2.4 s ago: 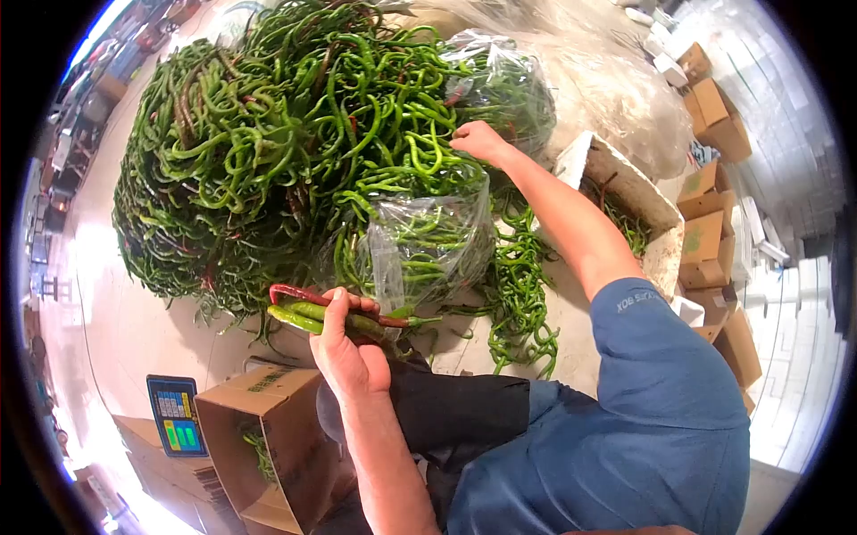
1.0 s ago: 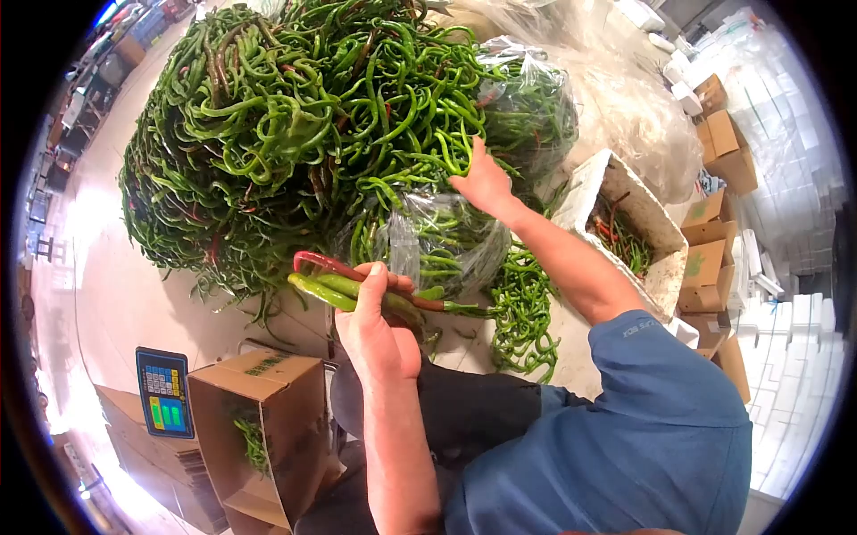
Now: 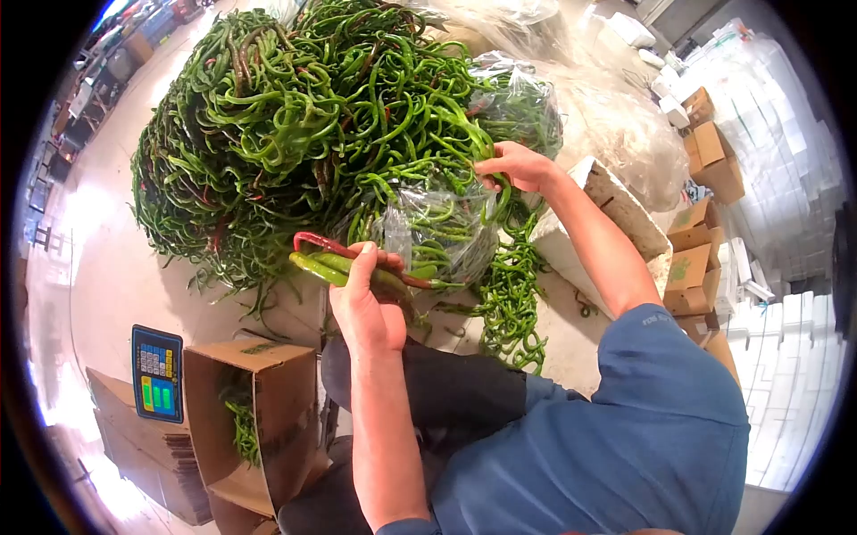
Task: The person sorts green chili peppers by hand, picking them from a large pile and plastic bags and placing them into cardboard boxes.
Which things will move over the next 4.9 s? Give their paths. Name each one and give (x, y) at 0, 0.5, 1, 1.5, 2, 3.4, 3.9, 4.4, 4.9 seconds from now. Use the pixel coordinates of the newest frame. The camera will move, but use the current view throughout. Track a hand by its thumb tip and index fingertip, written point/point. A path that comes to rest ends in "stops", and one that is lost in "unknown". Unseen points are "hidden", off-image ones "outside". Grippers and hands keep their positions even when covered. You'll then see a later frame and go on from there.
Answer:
bunch of red and green chilies: (348, 267) (197, 407) outside (248, 531) outside hidden hidden hidden hidden
small bunch of long green chilies: (485, 154) (402, 152) (220, 272) (163, 412) (194, 394) (188, 412) (160, 397) (177, 397) (188, 427)
slender green chili: hidden hidden hidden hidden hidden (164, 443) (139, 436) (156, 451) (135, 435)
left hand: (369, 248)/(365, 243) (174, 399)/(167, 382) outside outside outside outside (237, 471)/(213, 448) (222, 472)/(215, 454) (208, 485)/(212, 469)
right hand: (478, 168)/(481, 170) (408, 194)/(404, 202) (224, 325)/(223, 319) (171, 442)/(159, 430) (194, 424)/(187, 413) (192, 437)/(184, 424) (145, 419)/(155, 432) (155, 431)/(170, 445) (147, 428)/(166, 457)

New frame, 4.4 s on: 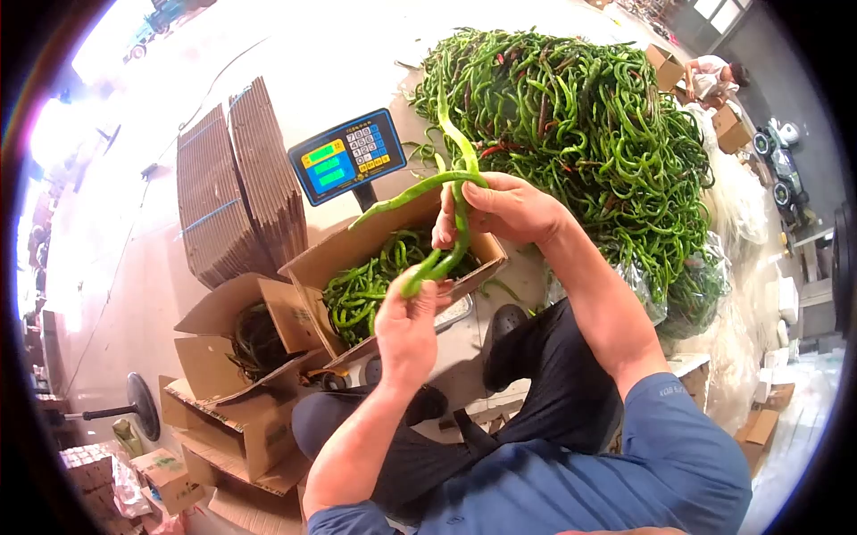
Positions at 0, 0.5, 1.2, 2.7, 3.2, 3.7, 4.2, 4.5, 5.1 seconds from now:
small bunch of long green chilies: (458, 194) (422, 219) (403, 229) (383, 272) (395, 264) (371, 256) (441, 277) (441, 277) hidden
slender green chili: (415, 191) (411, 155) (388, 214) (403, 252) (537, 277) (727, 377) hidden hidden hidden
left hand: (427, 283)/(427, 265) (376, 274)/(393, 270) (371, 274)/(379, 274) (377, 261)/(343, 246) (371, 248)/(382, 245) (335, 261)/(347, 251) (411, 265)/(405, 251) (502, 314)/(503, 303) (522, 305)/(525, 294)
right hand: (469, 186)/(445, 209) (446, 171)/(401, 207) (406, 224)/(393, 235) (444, 286)/(416, 251) (565, 285)/(539, 271) (729, 385)/(724, 378) (631, 387)/(641, 379) (608, 342)/(620, 329) (546, 326)/(550, 322)

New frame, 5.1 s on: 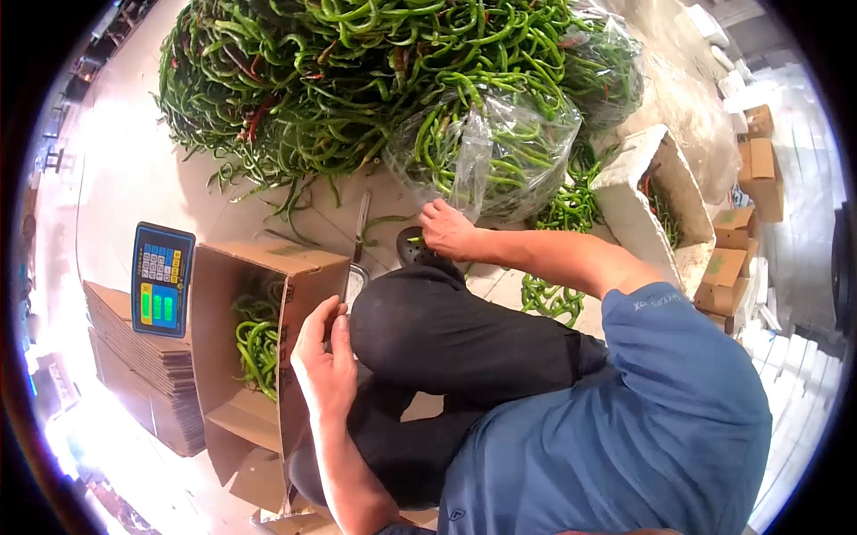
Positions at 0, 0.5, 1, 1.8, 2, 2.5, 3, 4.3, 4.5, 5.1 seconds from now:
long wavy green chili: (427, 230) (433, 241) (456, 217) (235, 287) (229, 326) (261, 343) (217, 351) hidden hidden hidden
left hand: (338, 319)/(334, 300) (337, 328)/(337, 311) (332, 332)/(332, 315) (299, 338)/(283, 309) (231, 373)/(204, 344) (272, 396)/(244, 393) (203, 400)/(215, 385) (411, 323)/(407, 301) (402, 335)/(398, 312) (378, 343)/(379, 324)
right hand: (437, 243)/(440, 234) (448, 252)/(449, 244) (489, 240)/(476, 227) (278, 234)/(274, 227) (261, 268)/(259, 267) (265, 301)/(265, 295) (284, 279)/(285, 283) (468, 254)/(458, 232) (453, 250)/(447, 236) (447, 245)/(453, 227)

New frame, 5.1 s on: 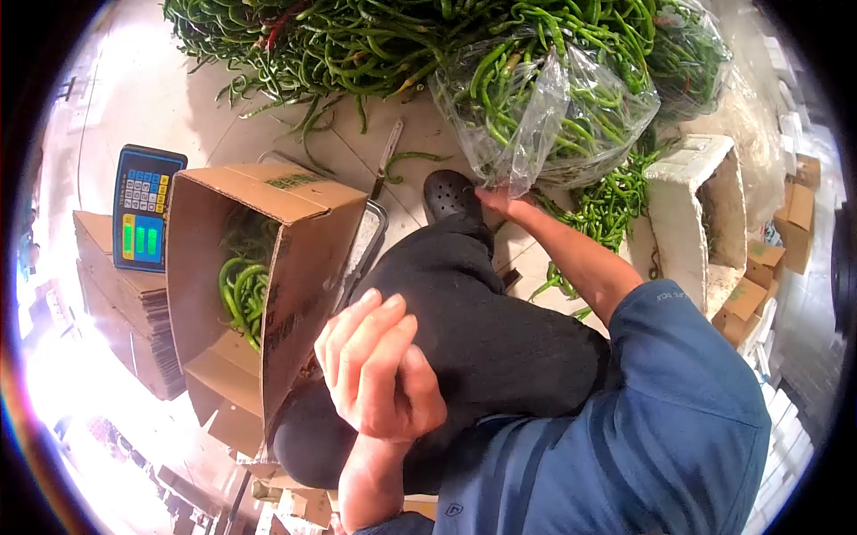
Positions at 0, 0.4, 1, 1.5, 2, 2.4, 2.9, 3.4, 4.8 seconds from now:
handful of curly green chilies: hidden (459, 204) (413, 170) (502, 223) (545, 220) (546, 222) (571, 221) (677, 219) (90, 340)
left hand: (400, 349)/(405, 323) (378, 360)/(382, 332) (385, 361)/(382, 332) (388, 360)/(390, 333) (394, 362)/(393, 334) (406, 352)/(408, 323) (409, 349)/(414, 322) (432, 350)/(438, 334) (173, 398)/(171, 380)
right hand: (480, 197)/(490, 178) (471, 177)/(462, 167) (430, 169)/(432, 156) (506, 213)/(514, 194) (558, 225)/(560, 222) (560, 229)/(561, 223) (577, 242)/(584, 228) (688, 240)/(677, 206) (77, 332)/(80, 338)

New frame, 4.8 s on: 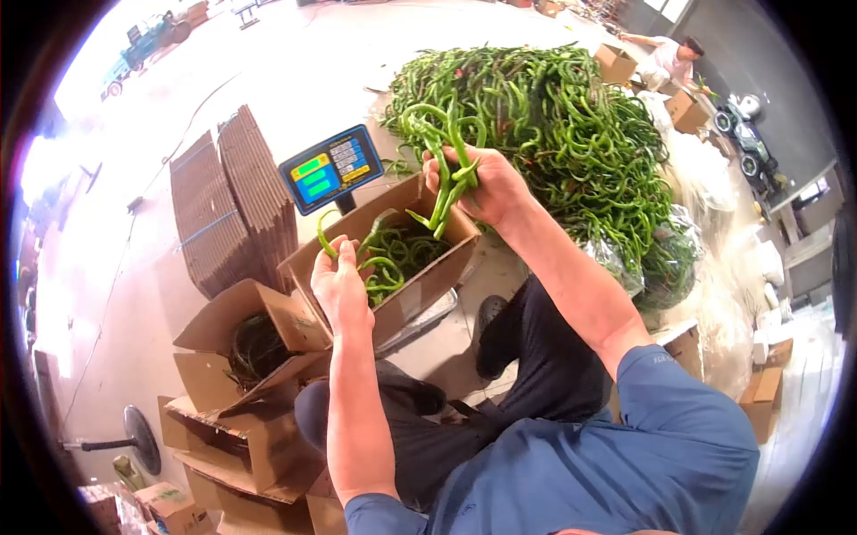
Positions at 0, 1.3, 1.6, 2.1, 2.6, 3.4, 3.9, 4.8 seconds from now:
handful of curly green chilies: (443, 158) (374, 189) (358, 207) (366, 246) (348, 255) (333, 234) (374, 227) (418, 237)
curved green chili: hidden hidden hidden hidden hidden (445, 214) (472, 189) (690, 339)
left hand: (345, 243)/(347, 237) (371, 216)/(368, 202) (364, 210)/(365, 214) (334, 242)/(339, 229) (318, 254)/(318, 233) (312, 242)/(302, 210) (352, 234)/(350, 219) (419, 251)/(414, 257)
right hand: (450, 150)/(430, 149) (386, 200)/(378, 186) (383, 229)/(371, 215) (395, 199)/(382, 200) (410, 236)/(408, 238) (439, 178)/(431, 175) (477, 157)/(467, 149) (680, 351)/(679, 348)

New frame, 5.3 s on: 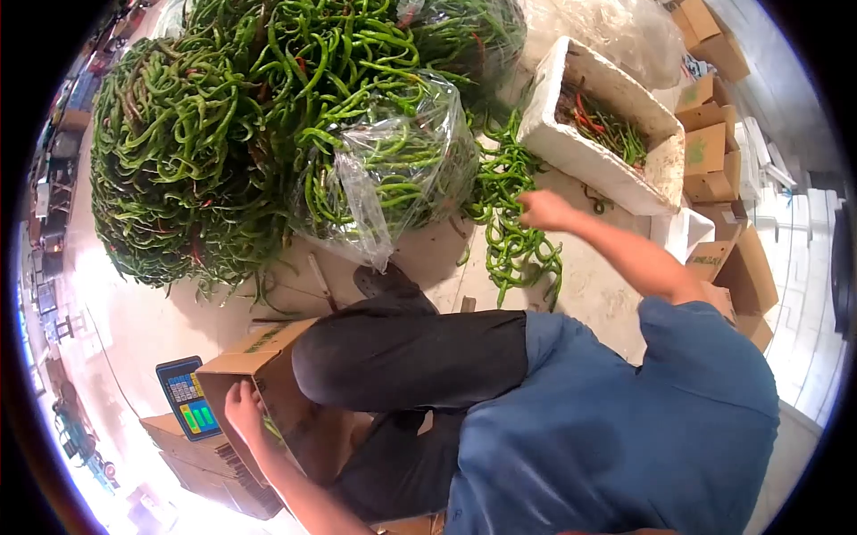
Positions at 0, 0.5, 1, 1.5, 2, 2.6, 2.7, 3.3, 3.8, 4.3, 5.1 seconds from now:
tangled bunch of long green chilies: (502, 174) (502, 174) (497, 185) (486, 204) (481, 207) (492, 168) (492, 164) (327, 258) (279, 391) (437, 245) (514, 174)
curled green chili: hidden hidden hidden hidden hidden hidden hidden (308, 282) (305, 389) (247, 289) hidden
left hand: (242, 382)/(243, 380) (313, 388)/(287, 372) (331, 352)/(325, 342) (335, 337)/(328, 326) (328, 343)/(324, 332) (330, 356)/(325, 347) (330, 359)/(325, 350) (315, 398)/(304, 392) (259, 391)/(264, 369) (264, 323)/(248, 314) (312, 242)/(307, 230)
right hand: (524, 217)/(524, 204) (520, 215)/(525, 173) (490, 198)/(486, 161) (474, 213)/(482, 180) (474, 217)/(481, 193) (503, 165)/(510, 149) (504, 154)/(514, 138) (291, 194)/(322, 158) (242, 333)/(253, 316) (380, 186)/(389, 190) (487, 134)/(480, 145)

